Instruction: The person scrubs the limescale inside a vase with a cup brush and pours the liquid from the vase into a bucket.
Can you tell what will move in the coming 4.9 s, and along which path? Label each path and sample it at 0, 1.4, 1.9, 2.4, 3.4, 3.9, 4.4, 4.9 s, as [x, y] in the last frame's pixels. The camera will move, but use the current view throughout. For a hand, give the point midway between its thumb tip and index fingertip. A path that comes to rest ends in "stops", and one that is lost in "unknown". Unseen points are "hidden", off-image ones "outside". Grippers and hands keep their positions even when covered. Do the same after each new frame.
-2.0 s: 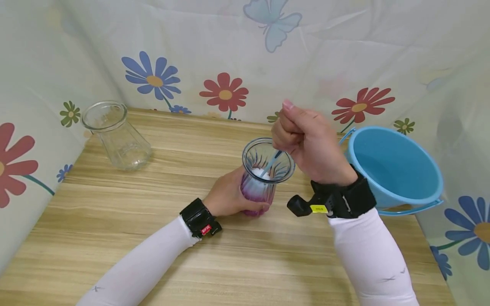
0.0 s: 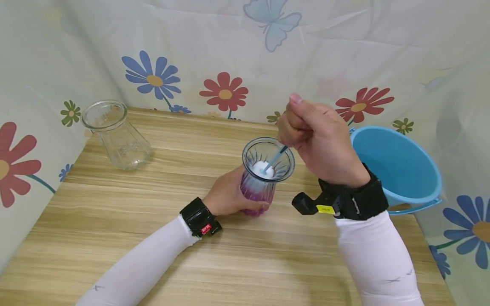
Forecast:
cup brush with white sponge and blue handle: [283, 150] [302, 128] [327, 115] [345, 106] [316, 142] [312, 150] [312, 163] [307, 174]
right hand: [304, 118] [356, 67] unknown

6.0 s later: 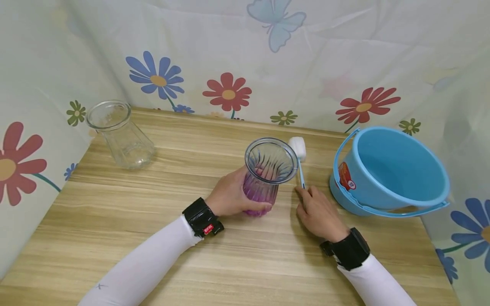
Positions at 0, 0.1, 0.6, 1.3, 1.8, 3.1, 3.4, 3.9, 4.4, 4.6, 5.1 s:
purple and blue glass vase: [264, 178] [264, 178] [264, 178] [264, 178] [264, 178] [286, 167] [295, 159] [311, 149] [335, 143] [343, 142] [344, 137]
left hand: [270, 186] [270, 186] [269, 186] [270, 184] [268, 185] [269, 181] [270, 177] [276, 164] [292, 150] [296, 145] [305, 135]
right hand: [300, 194] [299, 195] [294, 190] [275, 179] [265, 175] [283, 160] [297, 150] [321, 138] [346, 133] [348, 133] [353, 131]

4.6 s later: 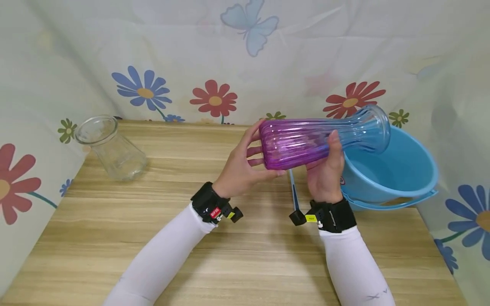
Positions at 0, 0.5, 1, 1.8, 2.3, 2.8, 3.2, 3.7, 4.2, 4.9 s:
purple and blue glass vase: [322, 139] [322, 135] [329, 130] [339, 124] [340, 123] [332, 126] [320, 133] [301, 140] [266, 141] [229, 132]
left hand: [276, 146] [281, 136] [293, 125] [313, 115] [316, 114] [301, 118] [280, 131] [258, 147] [238, 158] [219, 158]
right hand: [326, 130] [331, 128] [340, 127] [351, 128] [353, 128] [346, 124] [328, 127] [309, 133] [272, 131] [225, 127]

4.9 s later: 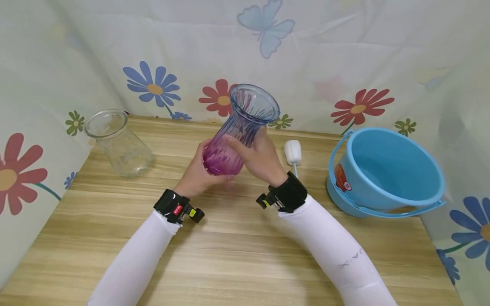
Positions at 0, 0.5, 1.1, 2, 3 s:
purple and blue glass vase: [239, 132] [212, 124] [191, 114] [174, 109] hidden
left hand: [227, 157] [218, 150] [202, 139] [188, 132] unknown
right hand: [237, 127] [214, 119] [195, 110] [180, 109] unknown

